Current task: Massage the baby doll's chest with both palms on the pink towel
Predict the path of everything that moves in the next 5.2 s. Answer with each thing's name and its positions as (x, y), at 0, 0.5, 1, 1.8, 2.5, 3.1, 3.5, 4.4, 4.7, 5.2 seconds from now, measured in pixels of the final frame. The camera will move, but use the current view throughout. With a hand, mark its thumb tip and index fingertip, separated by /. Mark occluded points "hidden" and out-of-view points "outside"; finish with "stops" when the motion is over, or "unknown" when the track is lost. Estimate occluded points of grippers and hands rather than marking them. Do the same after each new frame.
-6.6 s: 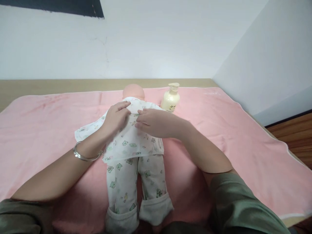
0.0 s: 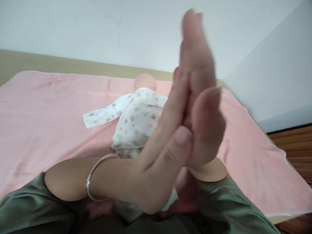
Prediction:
baby doll in white printed pajamas: (136, 133) (136, 133) (136, 133) (144, 136) (143, 137) stops

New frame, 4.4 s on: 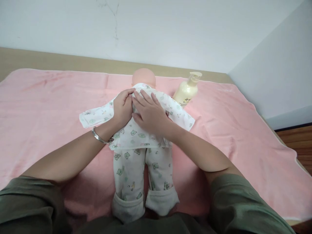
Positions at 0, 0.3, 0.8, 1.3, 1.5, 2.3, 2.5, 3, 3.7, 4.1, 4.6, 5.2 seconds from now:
left hand: (130, 96)/(136, 91) (131, 96)/(136, 91) (135, 98)/(139, 91) (134, 95)/(138, 90) (143, 104)/(143, 95) (140, 99)/(141, 94) (140, 98)/(141, 91) (140, 101)/(140, 89) (141, 102)/(141, 92) (138, 100)/(141, 90) (140, 101)/(141, 92) (140, 100)/(142, 95)
right hand: (134, 111)/(130, 97) (140, 101)/(143, 87) (144, 97)/(144, 84) (139, 110)/(139, 98) (146, 98)/(150, 87) (143, 104)/(146, 92) (143, 106)/(143, 93) (145, 104)/(145, 93) (146, 99)/(148, 87) (144, 104)/(143, 89) (147, 100)/(143, 88) (144, 101)/(146, 91)

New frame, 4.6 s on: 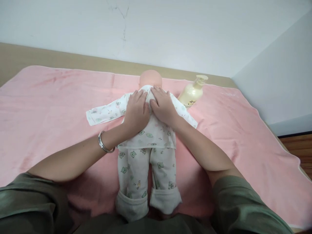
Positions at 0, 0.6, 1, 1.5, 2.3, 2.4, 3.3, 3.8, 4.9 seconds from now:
left hand: (146, 102)/(147, 93) (146, 100)/(148, 96) (145, 96)/(146, 93) (147, 104)/(150, 101) (147, 99)/(146, 90) (147, 100)/(145, 91) (147, 103)/(149, 94) (146, 99)/(146, 104) (145, 102)/(145, 109)
right hand: (153, 101)/(149, 89) (151, 102)/(152, 92) (150, 105)/(154, 96) (154, 98)/(154, 94) (152, 100)/(153, 90) (152, 100)/(153, 90) (152, 100)/(152, 90) (153, 104)/(150, 97) (151, 108)/(149, 96)

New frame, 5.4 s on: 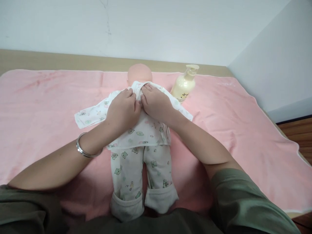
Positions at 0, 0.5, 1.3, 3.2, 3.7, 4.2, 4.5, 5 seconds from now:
left hand: (137, 99)/(137, 106) (136, 96)/(138, 93) (137, 96)/(139, 87) unknown
right hand: (143, 95)/(140, 91) (140, 98)/(140, 90) (143, 95)/(141, 85) (142, 95)/(136, 78) (144, 96)/(133, 82) (169, 64)/(158, 49) (209, 33)/outside (178, 55)/(175, 72)

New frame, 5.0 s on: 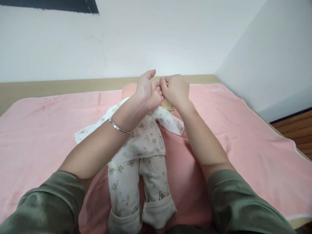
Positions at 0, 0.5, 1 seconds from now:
left hand: (155, 70)/(169, 77) (120, 76)/(141, 81) (50, 63)/(100, 65)
right hand: (161, 75)/(162, 87) (165, 79)/(163, 87) (166, 80)/(166, 88)

